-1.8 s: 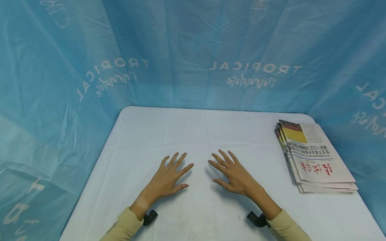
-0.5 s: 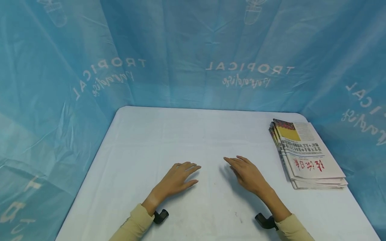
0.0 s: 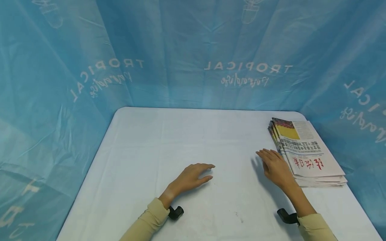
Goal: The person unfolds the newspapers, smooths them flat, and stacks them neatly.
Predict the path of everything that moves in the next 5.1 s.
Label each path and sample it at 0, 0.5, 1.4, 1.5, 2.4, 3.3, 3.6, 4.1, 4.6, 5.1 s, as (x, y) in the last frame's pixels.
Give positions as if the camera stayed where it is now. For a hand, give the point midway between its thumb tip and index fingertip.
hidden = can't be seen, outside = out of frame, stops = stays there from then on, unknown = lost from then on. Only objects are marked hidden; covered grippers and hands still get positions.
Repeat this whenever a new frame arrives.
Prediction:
Chinese newspaper with red masthead: (303, 147) (303, 147) (302, 148) (302, 148) (284, 151) (240, 149) (234, 148) (227, 148) (220, 155) (208, 160)
left hand: (214, 173) (217, 175) (217, 174) (217, 174) (218, 163) (223, 151) (221, 153) (216, 157) (207, 161) (194, 164)
right hand: (261, 157) (279, 157) (288, 162) (288, 163) (277, 166) (234, 165) (228, 167) (221, 170) (229, 175) (229, 180)

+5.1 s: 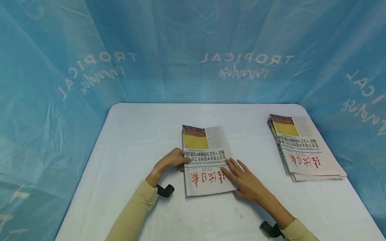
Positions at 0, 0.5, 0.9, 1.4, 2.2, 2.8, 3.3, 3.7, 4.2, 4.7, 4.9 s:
Chinese newspaper with red masthead: (207, 158) (206, 161) (205, 160) (206, 160) (205, 162) (205, 162) (206, 158) (206, 154) (206, 152) stops
left hand: (192, 162) (184, 152) (185, 135) (190, 131) (187, 133) (189, 132) (189, 130) (189, 126) stops
right hand: (229, 177) (226, 180) (226, 181) (226, 181) (226, 181) (227, 182) (231, 174) (229, 171) (230, 171) (233, 158) (228, 154)

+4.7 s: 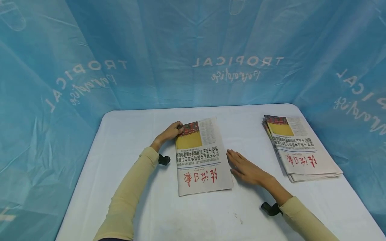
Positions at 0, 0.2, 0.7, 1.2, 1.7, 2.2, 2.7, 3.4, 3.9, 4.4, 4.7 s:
Chinese newspaper with red masthead: (201, 155) (201, 156) (201, 160) (201, 161) (200, 160) (200, 159) (202, 157) (199, 164) (198, 166) (193, 167) (192, 167)
left hand: (184, 129) (184, 129) (189, 129) (202, 127) (196, 127) (191, 130) (186, 128) (174, 136) (171, 146) (163, 148) (160, 146)
right hand: (230, 162) (225, 158) (218, 157) (217, 157) (217, 156) (217, 157) (220, 156) unknown

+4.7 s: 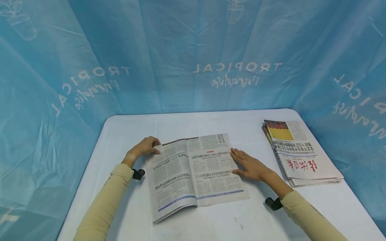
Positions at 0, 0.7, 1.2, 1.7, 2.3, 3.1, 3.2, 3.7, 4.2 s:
left hand: (161, 149) (158, 147) (155, 150) (153, 158) (153, 161) (155, 160) (156, 159) (155, 157) (154, 156)
right hand: (232, 162) (234, 163) (234, 163) (234, 158) (232, 161) (232, 161) (231, 161) (231, 156) (233, 151)

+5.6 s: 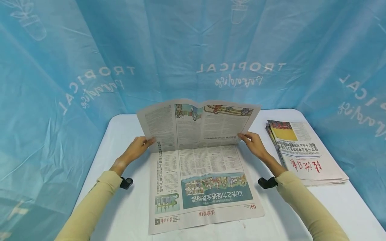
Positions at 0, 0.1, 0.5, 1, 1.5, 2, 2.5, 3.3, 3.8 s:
left hand: (158, 138) (158, 140) (159, 143) (158, 148) (158, 156) stops
right hand: (239, 134) (238, 136) (236, 139) (237, 141) (237, 146) (238, 150) (239, 151) (244, 175) (244, 182)

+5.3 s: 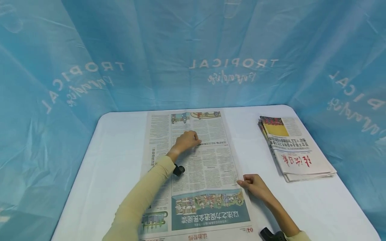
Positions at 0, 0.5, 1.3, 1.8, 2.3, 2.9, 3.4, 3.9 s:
left hand: (200, 142) (218, 145) (227, 146) (229, 150) (230, 153) (229, 150) (226, 150) (226, 148)

